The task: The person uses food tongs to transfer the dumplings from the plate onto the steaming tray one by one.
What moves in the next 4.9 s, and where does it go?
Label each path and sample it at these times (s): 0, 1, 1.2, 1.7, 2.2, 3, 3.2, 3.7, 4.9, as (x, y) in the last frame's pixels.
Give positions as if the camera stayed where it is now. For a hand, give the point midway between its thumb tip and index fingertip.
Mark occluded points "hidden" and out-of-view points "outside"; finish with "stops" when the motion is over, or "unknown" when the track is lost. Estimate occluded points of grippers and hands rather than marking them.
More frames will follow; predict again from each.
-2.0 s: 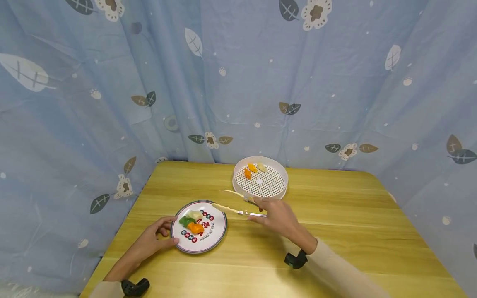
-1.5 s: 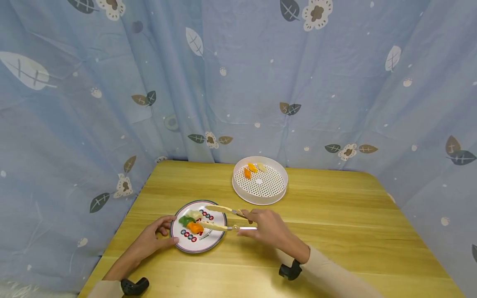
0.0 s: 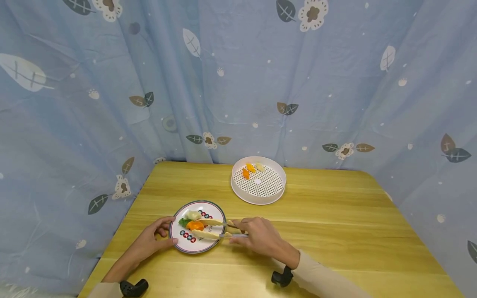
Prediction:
yellow-tipped metal food tongs: (223, 230) (232, 222) (237, 217) (247, 202) (260, 193) (274, 184) (275, 184) (275, 183) (264, 186)
orange dumpling: (195, 225) (205, 217) (209, 211) (221, 193) (235, 181) (255, 174) stops
right hand: (228, 232) (237, 226) (240, 221) (251, 206) (261, 196) (275, 188) (277, 188) (276, 188) (264, 189)

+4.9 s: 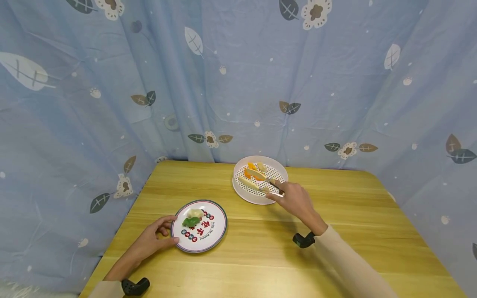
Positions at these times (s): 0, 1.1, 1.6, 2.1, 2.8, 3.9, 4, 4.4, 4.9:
yellow-tipped metal food tongs: (266, 185) (235, 206) (229, 213) (224, 215) (222, 218) (240, 201) (243, 200) (258, 192) (265, 187)
white dumpling: (195, 214) (195, 214) (195, 214) (195, 214) (196, 212) (215, 192) (219, 190) (234, 179) (244, 177)
right hand: (266, 189) (240, 212) (233, 217) (228, 218) (226, 220) (245, 207) (248, 205) (260, 196) (265, 190)

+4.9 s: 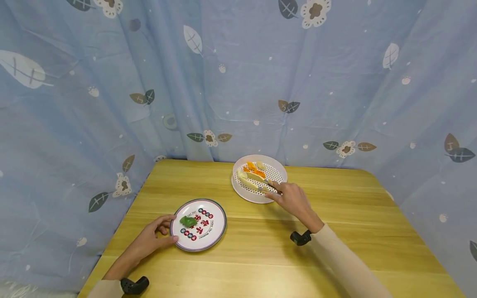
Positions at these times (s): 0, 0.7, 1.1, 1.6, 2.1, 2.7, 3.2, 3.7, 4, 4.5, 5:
yellow-tipped metal food tongs: (264, 186) (262, 185) (262, 185) (263, 186) (260, 185) (240, 201) (229, 217) (223, 222) (220, 224) (218, 225) (223, 218)
green dumpling: (189, 222) (189, 222) (189, 222) (189, 222) (189, 222) (189, 222) (189, 222) (189, 222) (189, 222) (188, 218) (194, 210)
right hand: (264, 189) (263, 188) (263, 188) (264, 188) (261, 188) (245, 210) (234, 220) (228, 224) (223, 227) (221, 227) (227, 221)

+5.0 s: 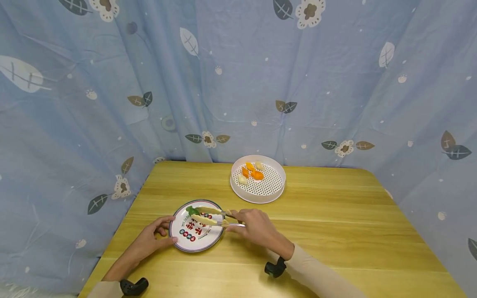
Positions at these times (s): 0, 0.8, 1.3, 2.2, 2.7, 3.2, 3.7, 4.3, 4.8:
yellow-tipped metal food tongs: (221, 219) (245, 202) (265, 196) (277, 189) (276, 188) (274, 188) (276, 188) (266, 194) (250, 215)
green dumpling: (192, 211) (219, 191) (239, 182) (256, 177) stops
right hand: (225, 222) (249, 208) (268, 200) (280, 194) (280, 196) (279, 195) (279, 191) (268, 200) (252, 219)

